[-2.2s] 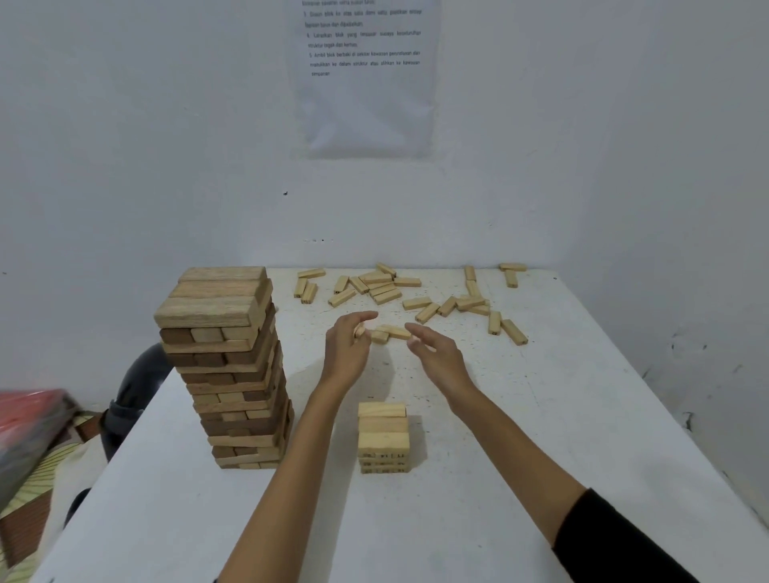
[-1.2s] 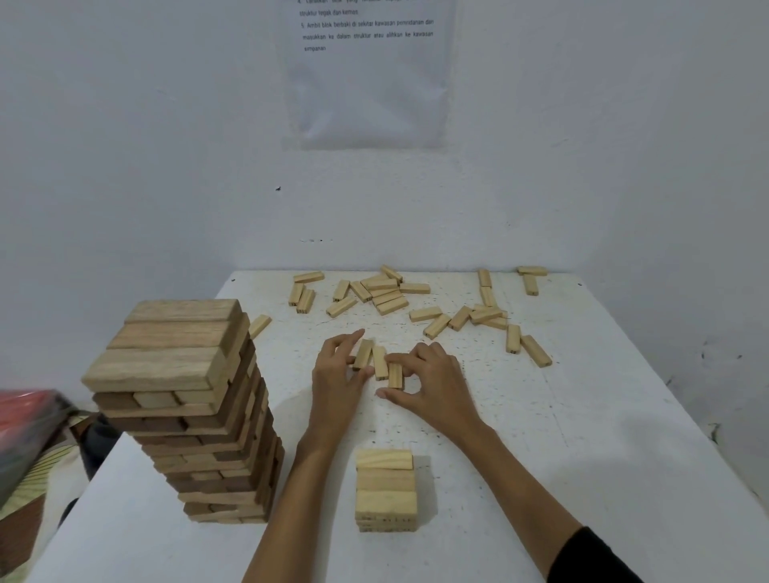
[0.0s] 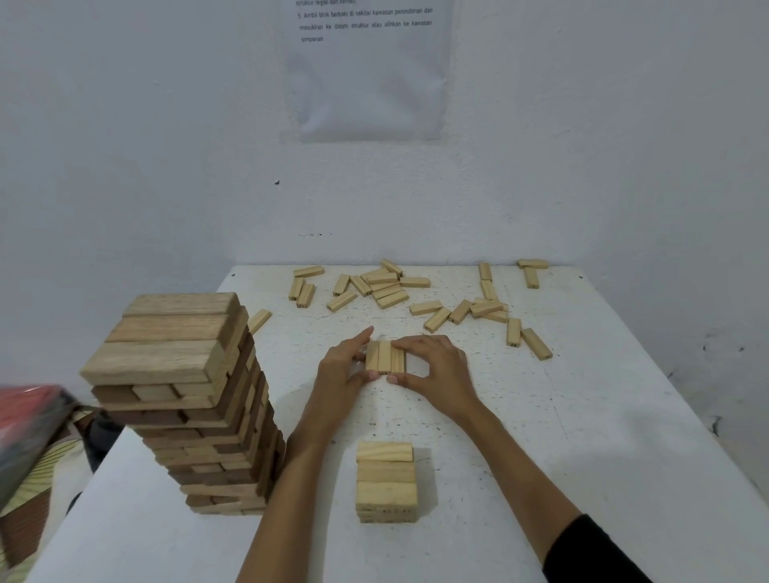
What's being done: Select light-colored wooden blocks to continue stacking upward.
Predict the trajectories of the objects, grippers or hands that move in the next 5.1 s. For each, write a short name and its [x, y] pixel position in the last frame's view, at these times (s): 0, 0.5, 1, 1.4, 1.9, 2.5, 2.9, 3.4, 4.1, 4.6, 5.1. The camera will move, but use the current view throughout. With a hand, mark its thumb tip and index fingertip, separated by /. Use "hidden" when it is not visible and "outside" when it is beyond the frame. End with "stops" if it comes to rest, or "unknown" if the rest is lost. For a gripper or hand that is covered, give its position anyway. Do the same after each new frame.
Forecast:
light wooden block: [373, 356] [376, 359] [381, 366] [380, 365] [390, 355] [370, 433] [368, 448] [369, 450] stops
light wooden block: [384, 356] [387, 359] [394, 366] [392, 365] [404, 357] [391, 438] [387, 452] stops
light wooden block: [398, 357] [401, 359] [407, 365] [407, 365] [420, 356] [409, 436] [406, 450] stops
left hand: [375, 368]/[369, 323] [381, 369]/[372, 320] [397, 376]/[381, 321] [404, 380]/[382, 322] [408, 373]/[386, 299] [391, 480]/[376, 365] [385, 489]/[373, 384] [387, 488]/[379, 385] [416, 340]/[426, 311] [395, 302]/[374, 265] [389, 296]/[387, 280]
right hand: [385, 373]/[392, 335] [385, 382]/[389, 320] [398, 386]/[397, 325] [398, 389]/[397, 325] [408, 382]/[411, 305] [395, 479]/[398, 373] [390, 500]/[397, 391] [393, 497]/[398, 395] [415, 376]/[417, 315] [395, 297]/[398, 265] [410, 288]/[406, 265]

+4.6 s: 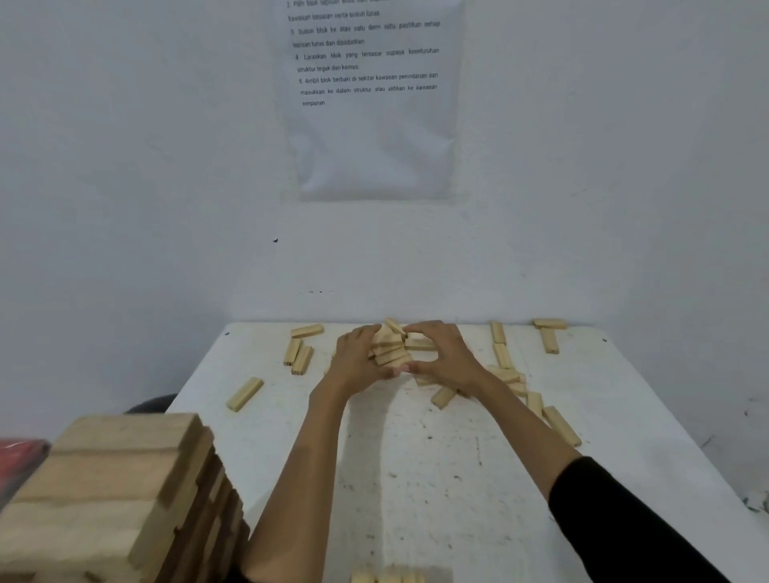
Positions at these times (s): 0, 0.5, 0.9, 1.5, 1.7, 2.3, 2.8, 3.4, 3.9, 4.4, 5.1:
light wooden block: [398, 362] [395, 367] [395, 371] [394, 384] [394, 383] hidden hidden hidden outside outside outside
light wooden block: [392, 355] [391, 356] [391, 364] [392, 375] [390, 374] hidden hidden hidden outside stops
light wooden block: hidden hidden hidden hidden hidden [409, 349] [454, 387] outside outside outside outside
light wooden block: [419, 344] [420, 343] [425, 349] [426, 350] [425, 349] hidden hidden [439, 386] stops
left hand: [399, 369]/[377, 325] [392, 362]/[390, 342] [388, 369]/[397, 352] [385, 380]/[380, 355] [384, 383]/[383, 361] [408, 361]/[404, 353] [459, 403]/[459, 381] outside outside outside outside/[544, 574]
right hand: [399, 365]/[403, 327] [416, 352]/[412, 326] [422, 355]/[415, 328] [424, 355]/[419, 331] [425, 354]/[419, 331] [407, 350]/[404, 338] [452, 398]/[456, 377] outside outside outside outside

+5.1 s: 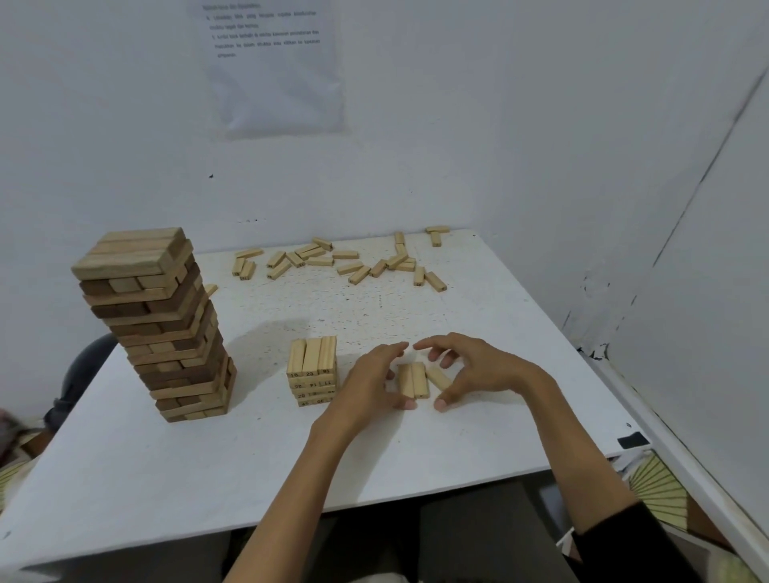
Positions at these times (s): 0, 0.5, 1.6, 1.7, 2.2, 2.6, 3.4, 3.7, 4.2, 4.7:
light wooden block: [405, 381] [407, 379] [413, 389] [413, 391] [424, 392] [426, 392] [422, 369] [375, 344] [311, 349] [309, 355]
light wooden block: [419, 379] [422, 380] [421, 382] [421, 383] [426, 378] [427, 378] [422, 358] [375, 333] [313, 338] [311, 344]
light wooden block: [439, 377] [436, 378] [430, 374] [429, 374] [427, 367] [427, 368] [422, 347] [375, 322] [314, 329] [313, 335]
left hand: [418, 400]/[409, 336] [427, 403]/[421, 344] [407, 398]/[414, 339] [407, 399]/[412, 338] [397, 401]/[401, 374] [419, 407]/[408, 353] [420, 378]/[421, 337] [374, 355]/[378, 309] [310, 362]/[313, 297] [305, 367]/[314, 303]
right hand: [432, 405]/[412, 348] [429, 404]/[418, 354] [413, 406]/[414, 334] [421, 405]/[413, 331] [455, 406]/[455, 375] [438, 404]/[434, 352] [429, 383]/[418, 343] [379, 357]/[372, 318] [313, 361]/[311, 324] [311, 364]/[308, 327]

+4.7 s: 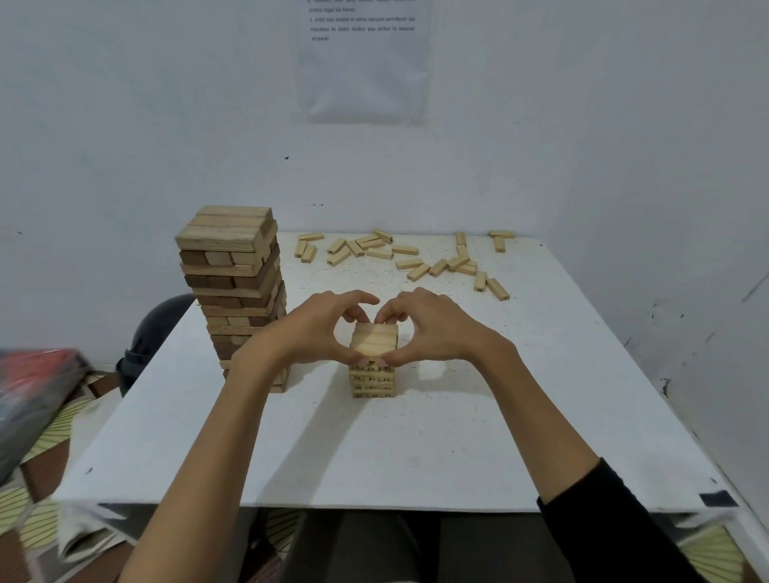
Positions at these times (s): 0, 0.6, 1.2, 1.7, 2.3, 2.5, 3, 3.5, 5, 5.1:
left hand: [367, 359]/[381, 297] [367, 378]/[382, 302] [358, 312]/[354, 287] [326, 306]/[365, 307] [338, 309]/[363, 310] [324, 305]/[352, 308] [375, 255]/[390, 255] [357, 262]/[360, 246] [346, 262]/[344, 253] [351, 259]/[345, 251]
right hand: [373, 358]/[372, 319] [375, 368]/[370, 314] [389, 306]/[393, 280] [405, 305]/[373, 317] [404, 308]/[375, 318] [418, 303]/[399, 308] [410, 270]/[407, 260] [404, 266]/[400, 249] [410, 254]/[412, 258] [409, 256]/[413, 261]

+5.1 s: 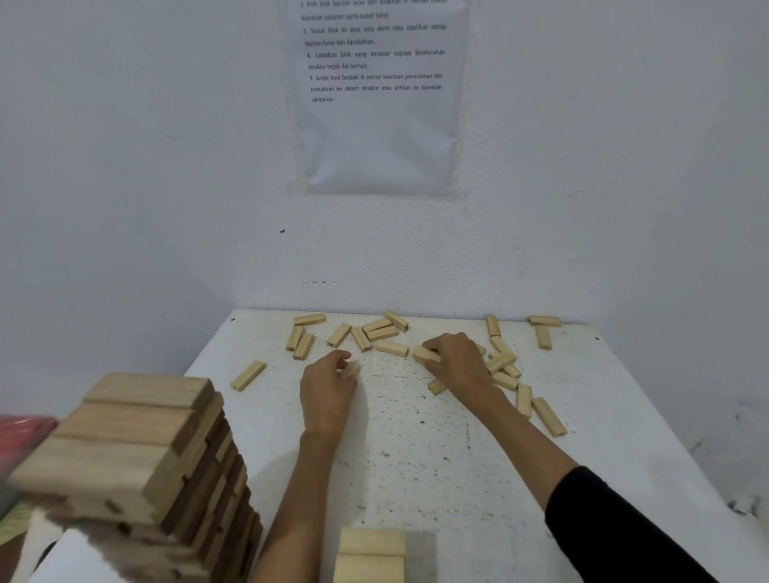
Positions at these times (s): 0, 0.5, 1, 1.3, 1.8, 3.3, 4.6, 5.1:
light wooden block: [350, 370] [418, 370] [455, 465] [478, 524] outside outside [342, 576] [344, 578]
light wooden block: hidden hidden hidden outside outside outside [364, 582] outside
light wooden block: [427, 355] [477, 372] [549, 582] outside outside outside outside outside
left hand: [354, 364]/[347, 350] [420, 366]/[421, 335] outside/[506, 552] outside/[500, 567] outside/[514, 539] outside/[549, 532] outside/[376, 470] outside/[383, 476]
right hand: [429, 357]/[434, 367] [470, 376]/[461, 359] [531, 574]/[535, 568] outside outside/[547, 563] outside/[541, 570] outside/[362, 511] outside/[364, 516]

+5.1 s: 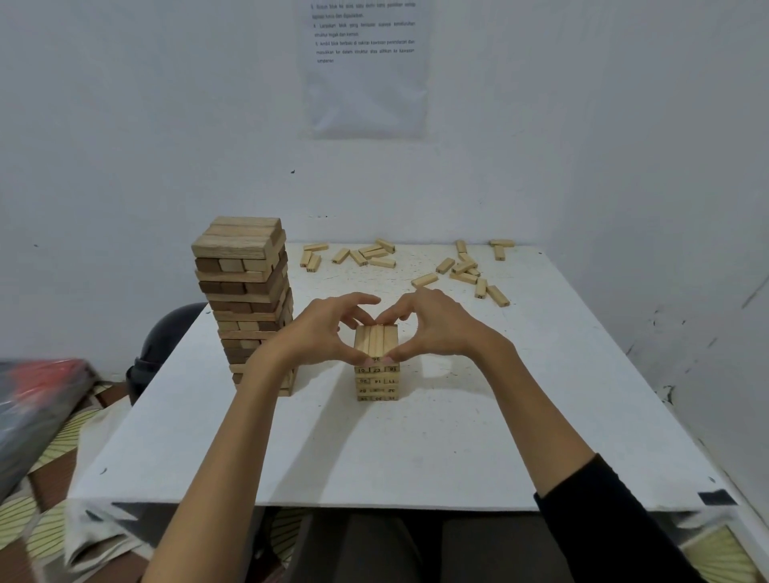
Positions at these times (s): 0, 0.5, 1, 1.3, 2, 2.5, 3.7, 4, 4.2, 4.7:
light wooden block: [280, 275] [280, 275] [280, 275] [280, 275] hidden hidden [355, 266] [360, 271] [357, 275] [414, 231]
light wooden block: [358, 257] [358, 257] [358, 257] [358, 257] [358, 257] [352, 257] [372, 278] [371, 278] [369, 282] [425, 238]
light wooden block: [382, 262] [382, 262] [382, 262] [382, 262] [384, 261] hidden [386, 275] [390, 277] [398, 277] [451, 256]
left hand: [372, 362]/[381, 297] [385, 341]/[379, 274] [364, 233]/[361, 218] [311, 268]/[296, 250] [305, 285]/[304, 266] [298, 291]/[302, 269] [386, 286]/[362, 256] [381, 285]/[366, 264] [380, 289]/[362, 268] [434, 256]/[424, 221]
right hand: [381, 358]/[371, 318] [380, 341]/[375, 299] [410, 264]/[406, 247] [398, 265]/[397, 243] [389, 264]/[379, 249] [351, 260]/[346, 248] [393, 271]/[376, 263] [389, 281]/[380, 267] [399, 279]/[388, 267] [449, 267]/[443, 247]

